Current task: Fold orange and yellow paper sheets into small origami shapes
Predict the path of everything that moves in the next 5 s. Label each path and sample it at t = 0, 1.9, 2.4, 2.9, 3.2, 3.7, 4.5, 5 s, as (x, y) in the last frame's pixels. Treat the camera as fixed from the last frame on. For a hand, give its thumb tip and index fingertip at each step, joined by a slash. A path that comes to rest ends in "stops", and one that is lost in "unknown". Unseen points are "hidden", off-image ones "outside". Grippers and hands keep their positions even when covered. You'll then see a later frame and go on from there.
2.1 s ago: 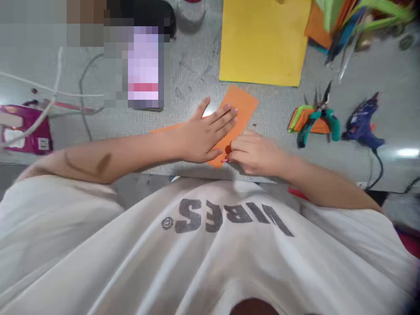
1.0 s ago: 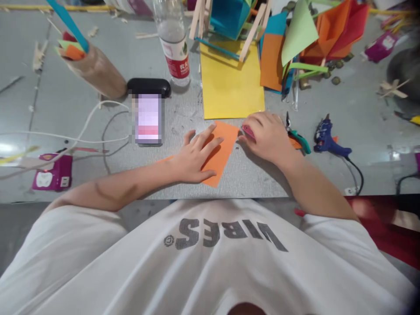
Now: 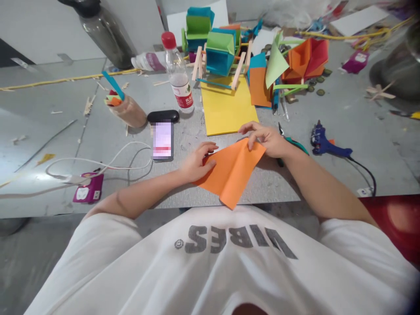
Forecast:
orange paper sheet: (224, 171) (210, 178) (218, 176) (221, 176) (221, 177) (220, 178) stops
left hand: (213, 163)/(217, 150) (188, 175)/(200, 158) (195, 167)/(200, 180) (219, 166)/(217, 158) (219, 167)/(222, 156) (219, 168)/(221, 158) (220, 170)/(223, 155) (220, 170)/(223, 155)
right hand: (241, 151)/(251, 151) (226, 169)/(227, 165) (236, 164)/(236, 158) (233, 154)/(232, 145) (234, 149)/(233, 152) (234, 150)/(235, 154) stops

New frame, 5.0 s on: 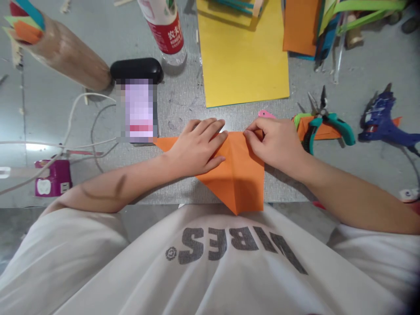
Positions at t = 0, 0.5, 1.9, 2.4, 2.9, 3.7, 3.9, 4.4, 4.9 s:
orange paper sheet: (222, 171) (220, 161) (199, 140) (196, 139) stops
orange paper strip: hidden hidden (252, 143) (251, 141) (252, 138) (251, 137) (251, 138) (283, 78) (327, 19)
left hand: (222, 157)/(228, 136) (220, 146)/(225, 136) (226, 159)/(226, 136) (227, 171)/(231, 161) (223, 165)/(234, 171) (219, 170)/(240, 180) (225, 193)/(241, 180) (225, 191)/(242, 177) (227, 189)/(243, 176)
right hand: (244, 132)/(246, 139) (249, 132)/(248, 119) (255, 135)/(244, 141) (255, 154)/(259, 151) (255, 166)/(264, 162) (257, 173)/(268, 167) (269, 170)/(271, 167) (292, 120)/(268, 76) (294, 12)/outside

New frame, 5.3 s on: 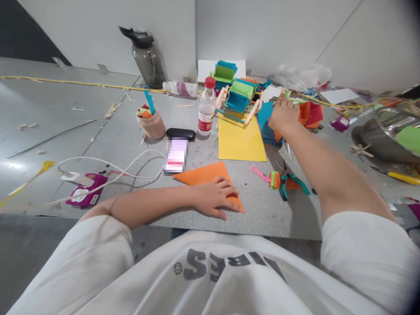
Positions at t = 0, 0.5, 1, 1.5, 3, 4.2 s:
orange paper sheet: (209, 176) (222, 187) (226, 195) (228, 197) (239, 185) (231, 169)
orange paper strip: (278, 131) (286, 128) stops
left hand: (229, 220)/(241, 212) (228, 225)/(234, 234) (208, 182)/(214, 167) (205, 181)/(208, 176) (208, 162)/(206, 171) (201, 164)/(206, 159)
right hand: (269, 115)/(281, 98) (232, 185)/(228, 167) (229, 193)/(232, 175) (230, 193)/(233, 179) (250, 174)/(250, 162) (253, 170)/(246, 168)

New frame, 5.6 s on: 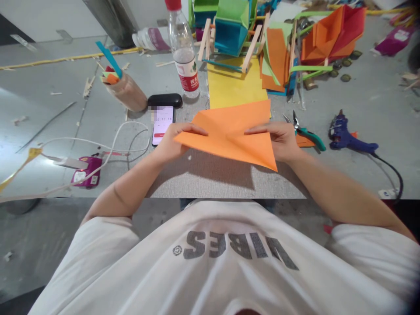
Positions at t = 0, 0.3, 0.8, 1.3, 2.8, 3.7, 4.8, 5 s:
orange paper sheet: (230, 135) (227, 127) (230, 116) (229, 121) (224, 157) (222, 165) (222, 177) (225, 177)
left hand: (207, 143)/(206, 137) (206, 134)/(204, 132) (208, 138)/(200, 141) (202, 131)/(195, 134) (213, 170)/(208, 161) (214, 168)/(202, 167) (242, 164)/(236, 163) (245, 163)/(236, 164)
right hand: (246, 142)/(244, 135) (240, 155)/(240, 137) (257, 129)/(257, 141) (250, 131)/(253, 128) (235, 141)/(246, 126) (233, 144)/(241, 147) (231, 146)/(242, 151) (232, 145)/(240, 151)

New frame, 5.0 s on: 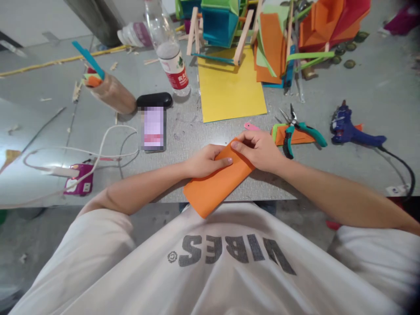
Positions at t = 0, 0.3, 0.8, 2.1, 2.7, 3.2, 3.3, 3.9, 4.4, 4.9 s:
orange paper sheet: (219, 179) (219, 177) (219, 178) (222, 173) (221, 174) (222, 165) stops
left hand: (238, 163)/(230, 164) (237, 164)/(229, 165) (237, 167)/(230, 166) (235, 159)/(225, 165) (236, 156)/(227, 163) (227, 143)/(226, 151) (226, 142)/(225, 151) (224, 141)/(227, 148) stops
right hand: (224, 145)/(234, 150) (224, 144)/(235, 153) (226, 143)/(239, 154) (227, 141)/(240, 147) (227, 140)/(238, 148) (230, 136)/(246, 145) (231, 135)/(245, 144) (231, 135)/(243, 142) (236, 133)/(247, 139) (225, 140)/(241, 147)

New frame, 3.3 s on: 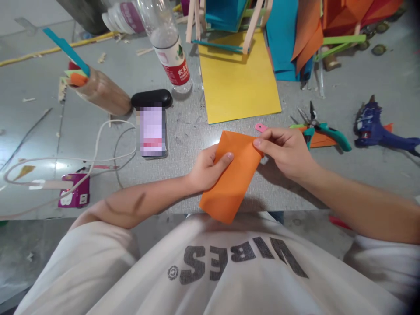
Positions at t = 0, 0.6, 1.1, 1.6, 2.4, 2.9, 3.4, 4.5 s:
orange paper sheet: (232, 175) (232, 174) (231, 174) (232, 178) (229, 178) (242, 159) (235, 154) (216, 129)
left hand: (239, 152)/(234, 157) (236, 150)/(236, 153) (235, 147)/(233, 153) (238, 147)/(236, 153) (233, 145)/(235, 152) (235, 148)/(236, 148) (230, 142)/(231, 143) (203, 122)/(206, 125)
right hand: (244, 142)/(259, 151) (244, 142)/(256, 148) (249, 139)/(261, 145) (237, 148)/(253, 154) (253, 136)/(265, 157) (244, 141)/(247, 148) (242, 143)/(252, 159) (233, 155)/(250, 164)

